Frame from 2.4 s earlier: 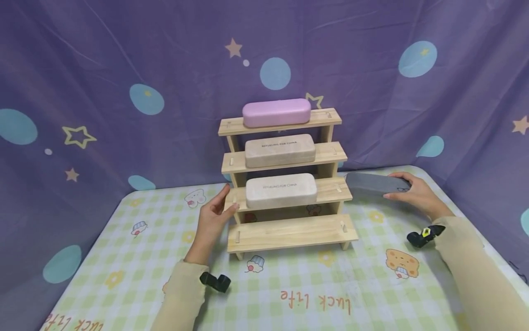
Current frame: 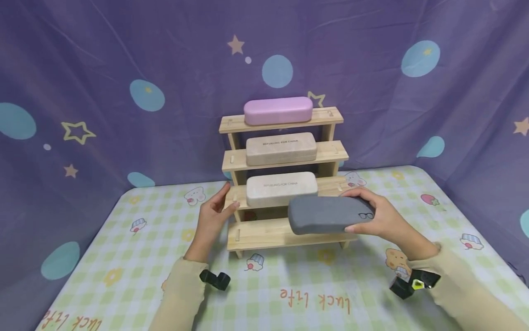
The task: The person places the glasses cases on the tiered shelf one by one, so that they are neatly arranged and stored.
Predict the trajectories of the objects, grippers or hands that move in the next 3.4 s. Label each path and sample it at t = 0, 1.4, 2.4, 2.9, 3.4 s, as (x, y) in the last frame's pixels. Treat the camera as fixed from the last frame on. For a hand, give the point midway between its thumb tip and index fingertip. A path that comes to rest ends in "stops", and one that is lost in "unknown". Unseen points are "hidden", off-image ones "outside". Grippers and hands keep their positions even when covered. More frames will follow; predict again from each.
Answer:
gray glasses case: (331, 214) (287, 231) stops
right hand: (338, 211) (292, 229) (292, 225) (294, 225) (303, 223)

